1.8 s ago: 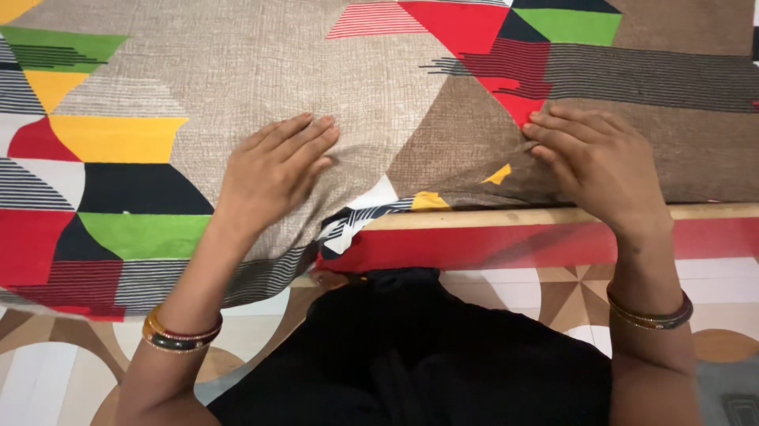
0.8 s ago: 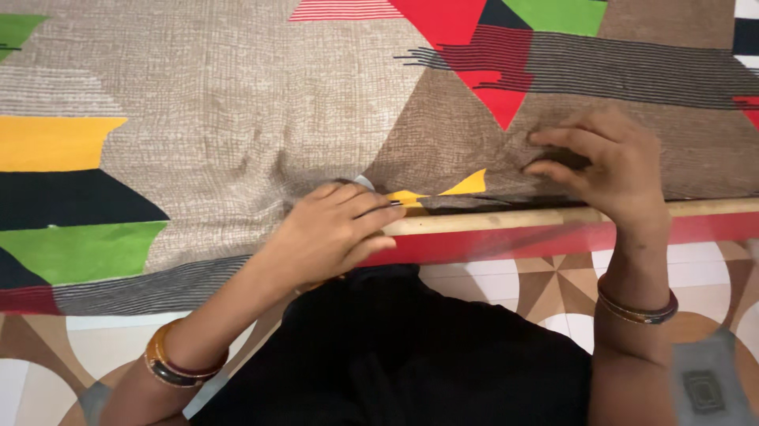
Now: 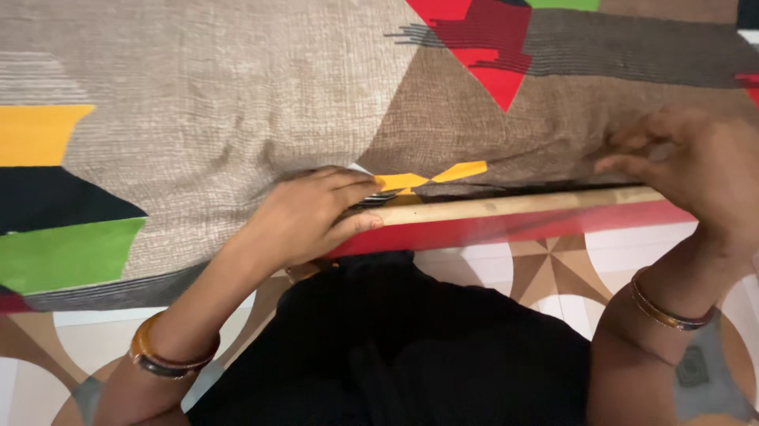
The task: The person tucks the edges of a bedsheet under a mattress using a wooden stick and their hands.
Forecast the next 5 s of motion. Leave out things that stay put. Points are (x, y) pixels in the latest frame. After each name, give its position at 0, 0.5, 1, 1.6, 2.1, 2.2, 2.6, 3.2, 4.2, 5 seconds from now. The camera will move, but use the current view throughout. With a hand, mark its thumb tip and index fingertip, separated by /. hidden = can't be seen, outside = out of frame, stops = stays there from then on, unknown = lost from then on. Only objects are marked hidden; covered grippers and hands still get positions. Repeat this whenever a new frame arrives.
patterned bedsheet: (320, 101) (307, 94) (312, 90) (315, 83) (328, 87) (324, 75) (347, 73) (303, 99) (308, 96) (321, 93)
left hand: (377, 224)/(376, 186) (378, 239)/(381, 185) (373, 213)/(358, 173) (425, 191)/(439, 102) (315, 187)/(294, 50) (300, 182)/(272, 49) unknown
right hand: (599, 162)/(622, 141) (512, 181)/(503, 157) (543, 172)/(539, 155) (594, 141)/(651, 72) (596, 147)/(645, 90) (608, 134)/(648, 85) (539, 11)/outside (493, 37)/outside (337, 228)/(316, 144) (302, 203)/(287, 133)

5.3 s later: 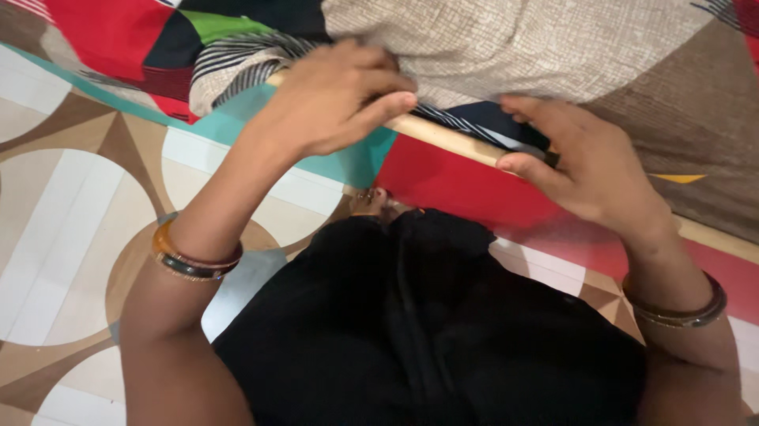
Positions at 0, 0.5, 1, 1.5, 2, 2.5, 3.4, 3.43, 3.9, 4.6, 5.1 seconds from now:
patterned bedsheet: (451, 47) (455, 58) (436, 60) (444, 30) (555, 15) (534, 52) (498, 4) (496, 5) (553, 1) (545, 25) outside
left hand: (407, 96)/(391, 91) (388, 89)/(350, 75) (411, 112)/(354, 111) (408, 142)/(372, 129) (444, 124)/(451, 90) (327, 26)/outside (350, 36)/(359, 5) (354, 40)/(363, 9) outside outside (562, 114)/(599, 10)
right hand: (493, 167)/(502, 105) (473, 172)/(493, 124) (491, 183)/(521, 161) (513, 201)/(547, 172) (709, 134)/outside outside/(752, 65) (755, 121)/(749, 106) (754, 124)/(749, 110) outside (677, 3)/outside (634, 146)/(647, 71)

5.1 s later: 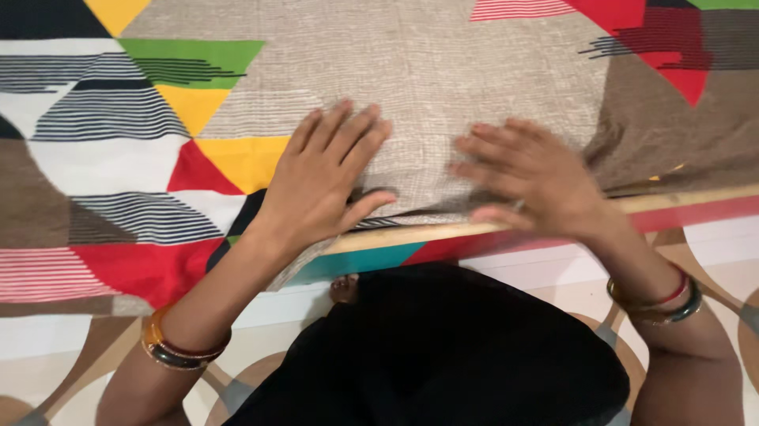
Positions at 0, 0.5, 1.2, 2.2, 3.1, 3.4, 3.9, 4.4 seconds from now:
patterned bedsheet: (403, 106) (358, 127) (355, 123) (363, 114) (305, 123) (300, 121) (295, 130) (290, 137)
left hand: (401, 200)/(394, 119) (439, 204)/(494, 133) (279, 217)/(295, 140) (353, 230)/(354, 180) outside outside outside (264, 14)/outside
right hand: (473, 206)/(458, 148) (581, 100)/(583, 54) (584, 194)/(595, 156) (447, 247)/(437, 192) (399, 188)/(398, 129) (400, 160)/(389, 125) (376, 212)/(372, 183) (362, 130)/(354, 85)

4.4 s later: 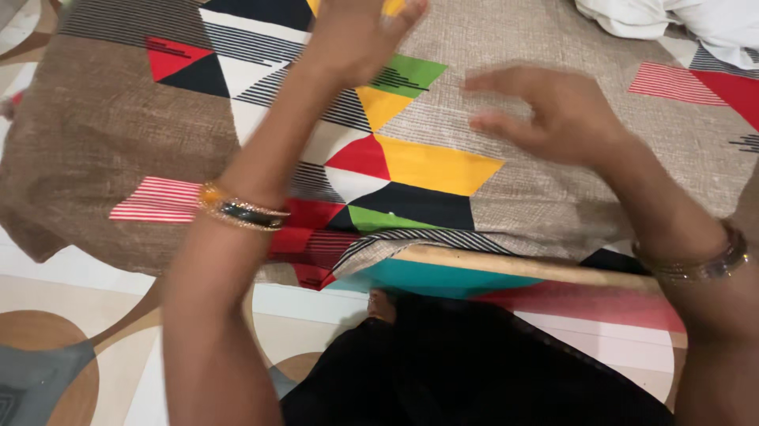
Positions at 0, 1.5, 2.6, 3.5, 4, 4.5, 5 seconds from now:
patterned bedsheet: (409, 130) (416, 134) (396, 149) (454, 153) (533, 153) (515, 152) (534, 136)
left hand: (409, 20)/(390, 3) (396, 227)/(397, 191) (403, 224)/(428, 192) (396, 247)/(415, 217) (580, 251)/(584, 223) (489, 282)/(489, 244) (479, 211)/(495, 172)
right hand: (481, 133)/(477, 93) (492, 119)/(488, 65) (450, 266)/(431, 181) (514, 324)/(483, 251) (735, 239)/(593, 204) (578, 259)/(542, 228) (625, 244)/(621, 220)

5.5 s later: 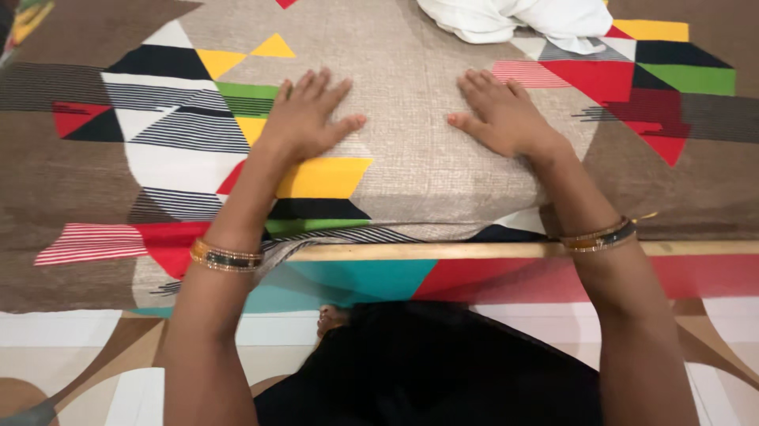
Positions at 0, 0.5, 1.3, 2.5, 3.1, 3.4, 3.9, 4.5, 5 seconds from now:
patterned bedsheet: (379, 130) (370, 124) (362, 149) (347, 174) (306, 188) (295, 175) (291, 166) (282, 190) (265, 182)
left hand: (362, 117)/(348, 74) (345, 145)/(335, 106) (300, 152)/(292, 120) (242, 199)/(227, 201) (277, 208)/(255, 204) (287, 219)/(262, 211) (271, 204)/(251, 203) unknown
right hand: (455, 117)/(465, 69) (452, 128)/(448, 93) (419, 118)/(424, 95) (336, 241)/(347, 214) (380, 231)/(386, 211) (383, 227)/(376, 205) (357, 208)/(369, 188) (363, 199)/(375, 178) (358, 211)/(376, 195)

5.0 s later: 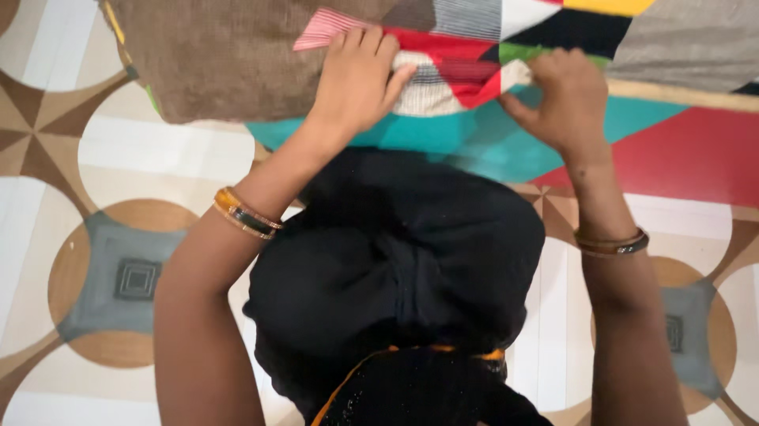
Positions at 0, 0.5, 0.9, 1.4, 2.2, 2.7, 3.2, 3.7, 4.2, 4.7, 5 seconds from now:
patterned bedsheet: (415, 41) (437, 4) (481, 0) outside outside outside outside outside outside outside outside
left hand: (413, 67)/(393, 48) (418, 95)/(398, 67) (396, 111)/(375, 81) (444, 81)/(450, 51) (470, 57)/(505, 1) (450, 51)/outside (434, 50)/outside (397, 49)/outside (369, 26)/outside (463, 66)/outside (485, 49)/outside
right hand: (505, 98)/(537, 81) (524, 83)/(535, 82) (501, 99)/(519, 75) (580, 93)/(597, 71) (619, 41)/(613, 29) (594, 55)/(625, 10) (566, 49)/(567, 22) (553, 60)/(571, 23) (559, 63)/(562, 30) (538, 57)/outside (561, 54)/(568, 3)

